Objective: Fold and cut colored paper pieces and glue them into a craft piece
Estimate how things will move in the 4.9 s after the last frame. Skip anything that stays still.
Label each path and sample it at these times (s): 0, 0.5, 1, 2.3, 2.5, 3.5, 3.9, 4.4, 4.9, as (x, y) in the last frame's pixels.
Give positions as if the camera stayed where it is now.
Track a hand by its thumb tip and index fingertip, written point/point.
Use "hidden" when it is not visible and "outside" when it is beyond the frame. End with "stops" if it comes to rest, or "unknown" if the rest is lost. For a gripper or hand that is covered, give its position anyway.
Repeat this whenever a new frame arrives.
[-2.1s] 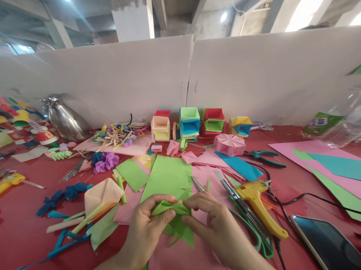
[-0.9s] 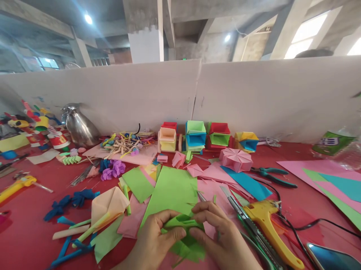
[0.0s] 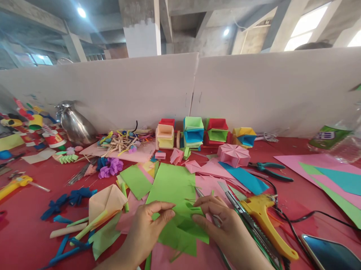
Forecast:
folded green origami paper: (180, 214) (181, 214) (180, 214) (180, 218) (180, 213) (184, 225) (185, 220) (187, 221) (189, 217)
left hand: (175, 210)/(177, 207) (173, 209)/(175, 206) (178, 218)/(177, 201) (180, 217)/(181, 212) (180, 216)/(181, 207) (185, 232)/(191, 214) (178, 224)/(181, 209) (173, 218)/(176, 222) (176, 215)/(170, 228)
right hand: (194, 213)/(199, 224) (195, 211)/(203, 225) (195, 215)/(197, 223) (195, 215)/(191, 219) (196, 214)/(194, 219) (183, 240)/(187, 244) (192, 226)/(194, 240) (201, 220)/(195, 223) (204, 216)/(197, 224)

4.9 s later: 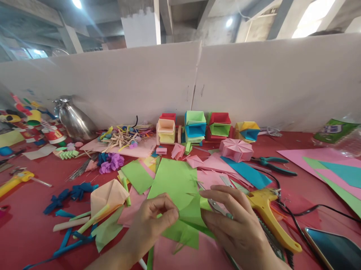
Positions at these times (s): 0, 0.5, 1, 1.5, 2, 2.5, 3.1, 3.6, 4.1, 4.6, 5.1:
folded green origami paper: (192, 211) (195, 207) (195, 206) (190, 203) (192, 203) (187, 200) (194, 202) (198, 204) stops
left hand: (179, 209)/(173, 222) (182, 207)/(175, 220) (182, 208)/(180, 213) (178, 201)/(177, 209) (177, 198)/(173, 198) (180, 203)/(176, 208) (185, 218)/(174, 201) (183, 217)/(176, 212) (179, 214)/(181, 217) (188, 217)/(183, 209) (192, 216)/(193, 220)
right hand: (208, 210)/(200, 218) (211, 215)/(203, 221) (211, 214)/(201, 220) (205, 213)/(196, 217) (207, 210)/(197, 217) (201, 211)/(194, 215) (195, 210)/(195, 193) (196, 217)/(189, 203) (195, 216)/(190, 207) (192, 215)/(186, 213) unknown

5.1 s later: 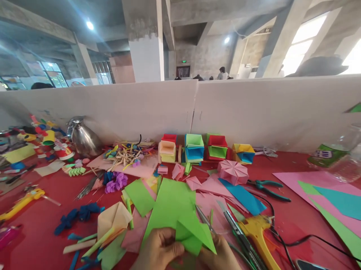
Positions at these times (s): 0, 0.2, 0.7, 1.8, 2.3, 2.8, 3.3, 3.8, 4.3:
folded green origami paper: (193, 235) (193, 233) (185, 221) (189, 226) (187, 235) (187, 235) (185, 233) (180, 229) (177, 232)
left hand: (187, 248)/(189, 251) (189, 240)/(189, 242) (184, 225)/(184, 229) (179, 234)/(175, 245) (182, 240)/(174, 252) (183, 247)/(175, 256) (186, 243)/(187, 250) (183, 238)/(186, 241) (182, 236)/(186, 233)

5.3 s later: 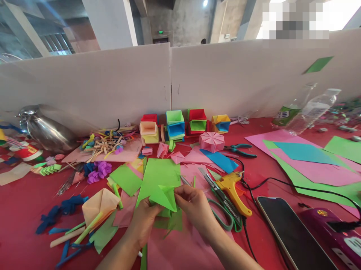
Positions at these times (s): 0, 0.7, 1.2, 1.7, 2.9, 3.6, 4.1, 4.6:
folded green origami paper: (164, 198) (164, 201) (161, 197) (171, 201) (174, 197) (171, 195) (166, 200) (165, 204)
left hand: (169, 201)/(170, 192) (170, 201)/(171, 198) (168, 197)/(168, 193) (176, 204)/(176, 208) (176, 204)/(173, 213) (167, 197)/(167, 202) (164, 194)/(167, 189) (164, 194)/(164, 202)
right hand: (174, 195)/(172, 199) (174, 187)/(179, 196) (171, 195)/(172, 197) (174, 194)/(177, 200) (177, 188)/(182, 199) (175, 202)/(177, 201) (172, 205)/(176, 203) (171, 204)/(180, 209)

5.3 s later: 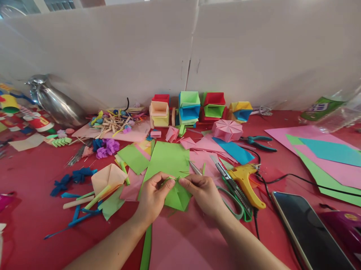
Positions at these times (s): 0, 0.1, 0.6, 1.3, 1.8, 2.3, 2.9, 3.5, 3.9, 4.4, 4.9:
folded green origami paper: (177, 193) (177, 193) (176, 194) (173, 184) (174, 189) (174, 189) (176, 175) (176, 189) (180, 196) (183, 200) (181, 199)
left hand: (174, 179)/(174, 180) (176, 181)/(175, 179) (181, 186)/(177, 183) (182, 192)/(179, 182) (182, 197)/(178, 187) (181, 195)/(178, 183) (179, 181)/(180, 182) (176, 178)/(179, 182) (180, 184)/(180, 182) (180, 187)/(180, 188) (180, 185)/(177, 184)
right hand: (179, 178)/(183, 191) (179, 179)/(184, 192) (181, 178)/(191, 191) (178, 183)/(186, 189) (181, 187)/(185, 190) (180, 187)/(185, 191) (184, 177)/(188, 181) (183, 186)/(187, 191) (187, 191)/(186, 195) (188, 188)/(186, 193) (186, 186)/(185, 193)

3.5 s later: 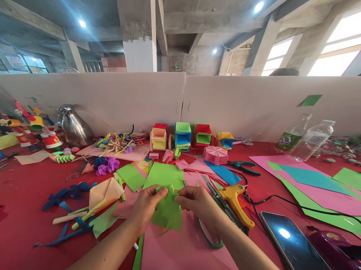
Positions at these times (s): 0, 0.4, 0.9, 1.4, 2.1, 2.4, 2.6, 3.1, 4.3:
folded green origami paper: (169, 200) (172, 208) (175, 212) (173, 211) (174, 209) (172, 208) (173, 208) (173, 209) (173, 211)
left hand: (169, 187)/(171, 193) (172, 195)/(172, 195) (172, 198)/(172, 201) (172, 196)/(170, 197) (173, 198)/(171, 195) (173, 195)/(171, 198) (173, 196)/(172, 202) (173, 197)/(171, 203) (172, 195)/(172, 199)

